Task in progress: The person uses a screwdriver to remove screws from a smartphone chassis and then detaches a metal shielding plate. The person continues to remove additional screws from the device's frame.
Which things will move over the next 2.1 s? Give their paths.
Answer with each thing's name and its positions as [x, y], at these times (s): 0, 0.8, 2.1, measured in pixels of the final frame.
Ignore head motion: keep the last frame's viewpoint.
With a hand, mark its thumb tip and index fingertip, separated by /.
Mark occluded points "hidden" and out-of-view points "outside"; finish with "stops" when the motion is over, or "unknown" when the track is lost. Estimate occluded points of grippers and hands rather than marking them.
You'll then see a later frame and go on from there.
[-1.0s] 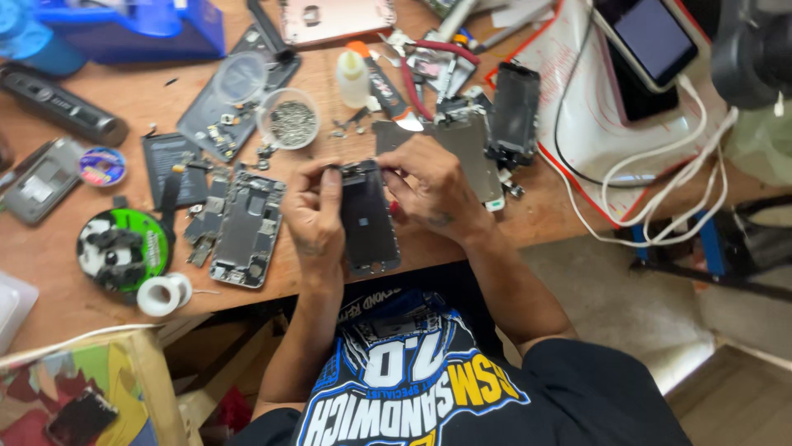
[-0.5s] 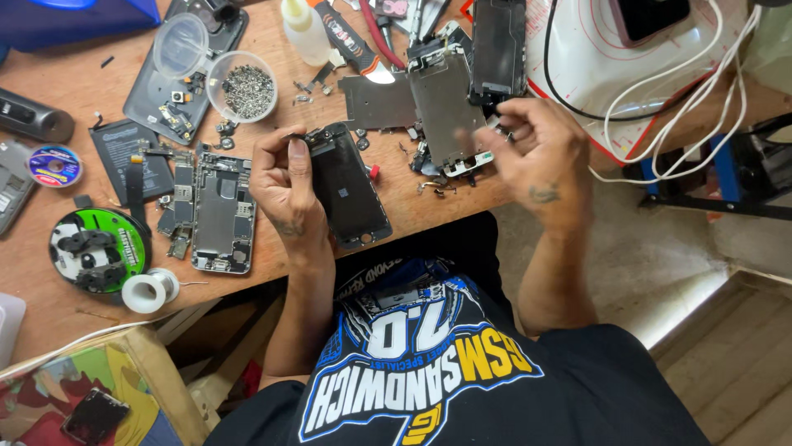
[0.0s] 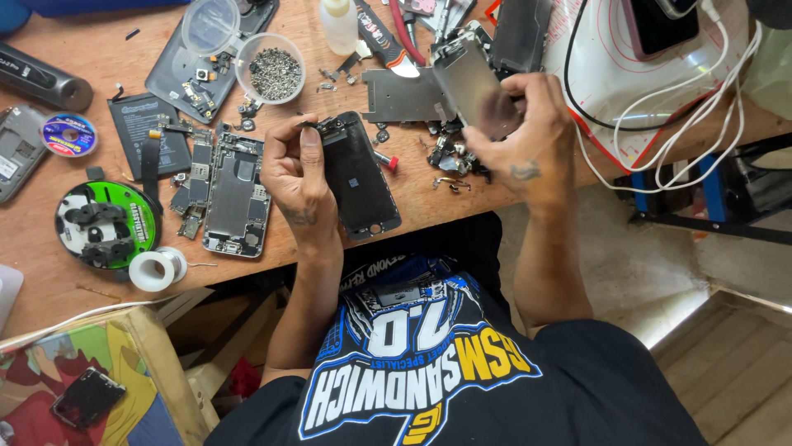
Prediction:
black phone screen assembly: [358, 177] [343, 178] [333, 175]
white-edged phone display with silver back: [475, 89] [493, 80] [524, 27]
gray metal shielding plate: [405, 95] [405, 95] [372, 127]
left hand: [310, 129]/[312, 122] [287, 139]/[286, 127] [274, 146]/[273, 134]
right hand: [470, 130]/[507, 90] [495, 113]/[526, 86] [434, 83]/[448, 72]

